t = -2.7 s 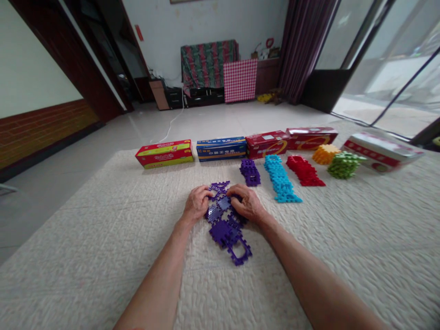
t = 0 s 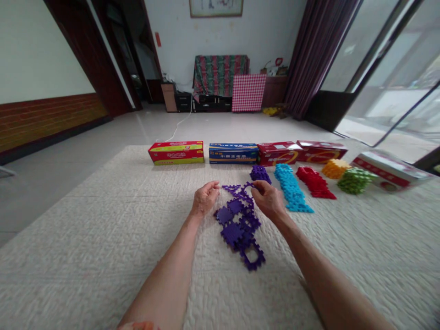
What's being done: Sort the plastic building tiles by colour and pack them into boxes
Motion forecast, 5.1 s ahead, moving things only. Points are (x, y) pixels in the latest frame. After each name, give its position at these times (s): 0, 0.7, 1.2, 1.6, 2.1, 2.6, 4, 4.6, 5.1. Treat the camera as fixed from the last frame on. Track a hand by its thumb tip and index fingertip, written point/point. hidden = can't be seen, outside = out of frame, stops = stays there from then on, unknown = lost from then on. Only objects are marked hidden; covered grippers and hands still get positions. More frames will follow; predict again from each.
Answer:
left hand: (218, 190)/(219, 183) (219, 196)/(227, 189) (228, 193)/(233, 184) (236, 199)/(241, 193) (232, 198)/(240, 195) (232, 192)/(237, 194) (230, 195)/(238, 191) (230, 194)/(236, 192) (229, 192)/(233, 190)
right hand: (253, 189)/(250, 186) (260, 202)/(256, 198) (259, 203)/(256, 200) (259, 204)/(254, 201) (257, 204)/(252, 200) (254, 202)/(249, 198) (248, 199)/(243, 193) (269, 184)/(265, 179) (268, 186)/(264, 178)

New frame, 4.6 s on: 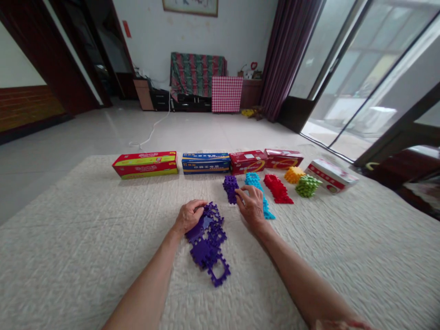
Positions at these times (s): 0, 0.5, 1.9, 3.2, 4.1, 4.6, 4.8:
solid purple square tile: (208, 222) (208, 222) (205, 220) (233, 197) stops
left hand: (202, 208)/(208, 205) (201, 206)/(206, 203) (195, 201)/(199, 199) (195, 201)/(199, 198) (194, 202)/(197, 198) (193, 204)/(198, 200) (193, 212)/(199, 207)
right hand: (238, 196)/(234, 191) (237, 197)/(234, 190) (205, 226)/(200, 223) (238, 200)/(229, 195) (230, 226)/(219, 226) (220, 220)/(214, 218) (226, 231)/(215, 226)

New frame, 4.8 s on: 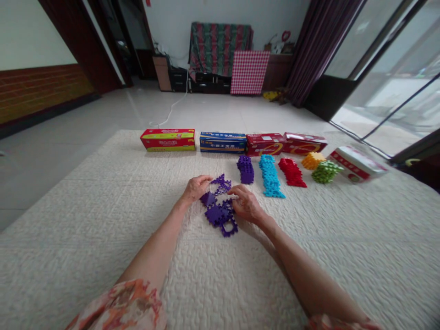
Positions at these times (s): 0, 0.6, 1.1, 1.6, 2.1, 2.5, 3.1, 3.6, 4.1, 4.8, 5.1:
purple lattice tile: (228, 206) (230, 201) (243, 195) (243, 196) (242, 197) (244, 200) (250, 177) stops
solid purple square tile: (214, 214) (214, 214) (214, 214) (214, 214) (214, 214) (214, 214) (214, 214) (214, 214) (214, 214) (218, 204) (224, 196)
right hand: (237, 201)/(227, 196) (240, 204)/(231, 200) (246, 196)/(242, 187) (243, 201)/(241, 190) (248, 207)/(237, 194) (251, 207)/(237, 195) (252, 186)/(246, 174) (245, 189)/(240, 180) (229, 205)/(226, 206) (228, 199)/(226, 201) (232, 194)/(230, 194)

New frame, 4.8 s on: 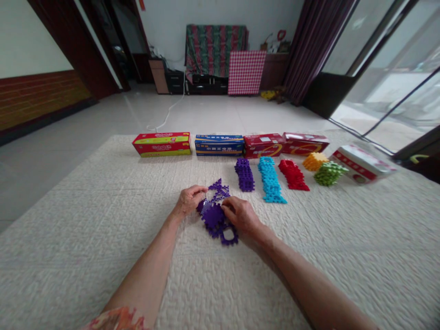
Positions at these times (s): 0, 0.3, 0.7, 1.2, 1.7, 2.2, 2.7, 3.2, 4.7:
solid purple square tile: (213, 214) (219, 205) (229, 197) (230, 208) (231, 207) (248, 184) (245, 183) (245, 183) hidden
solid purple square tile: hidden (214, 219) (214, 219) (214, 219) (214, 219) (214, 219) (214, 219) (213, 219) (244, 196)
right hand: (224, 207)/(223, 209) (229, 201)/(227, 201) (235, 200)/(232, 201) (230, 211)/(233, 201) (231, 216)/(230, 201) (249, 194)/(244, 178) (237, 199)/(233, 190) (211, 228)/(209, 208) (250, 195)/(244, 190)

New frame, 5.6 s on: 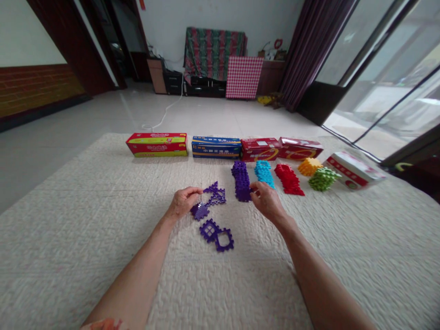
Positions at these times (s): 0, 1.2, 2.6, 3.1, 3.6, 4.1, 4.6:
purple square tile with large opening: (224, 240) (225, 228) (244, 196) stops
solid purple square tile: (199, 212) (199, 212) (199, 212) (199, 212) (201, 209) (198, 205) (205, 197)
purple four-pane window tile: (210, 230) (210, 230) (210, 230) (210, 230) (210, 230) (210, 230) (212, 210)
left hand: (199, 195)/(203, 193) (198, 198)/(203, 195) (198, 197)/(203, 195) (198, 197)/(203, 195) (201, 212)/(207, 199) (193, 212)/(206, 196) (203, 205)/(208, 185)
right hand: (254, 193)/(249, 188) (227, 236)/(222, 234) (249, 196)/(245, 189) (249, 195)/(246, 188) (234, 211)/(227, 207) (213, 243)/(206, 223) (223, 215)/(217, 207)

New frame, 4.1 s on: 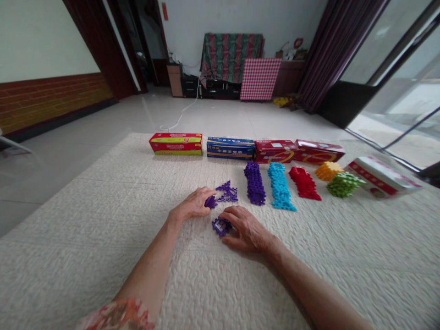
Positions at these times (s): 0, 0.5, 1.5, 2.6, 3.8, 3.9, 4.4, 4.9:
solid purple square tile: (210, 202) (218, 195) (232, 215) (259, 197) stops
purple four-pane window tile: (222, 225) (224, 207) (223, 209) (223, 211) (225, 213) (228, 209) (233, 202) (233, 206)
left hand: (206, 207)/(219, 194) (216, 202)/(221, 184) (221, 205)/(228, 199) (220, 204)/(228, 199) (216, 196)/(221, 195) (217, 197)/(222, 196) (220, 200)/(224, 197) (226, 207)/(230, 207)
right hand: (225, 238)/(219, 219) (234, 213)/(229, 204) (238, 224)/(227, 210) (258, 205)/(258, 189) (232, 219)/(225, 212) (235, 215)/(228, 208) (241, 209)/(236, 200) (241, 207)/(236, 200)

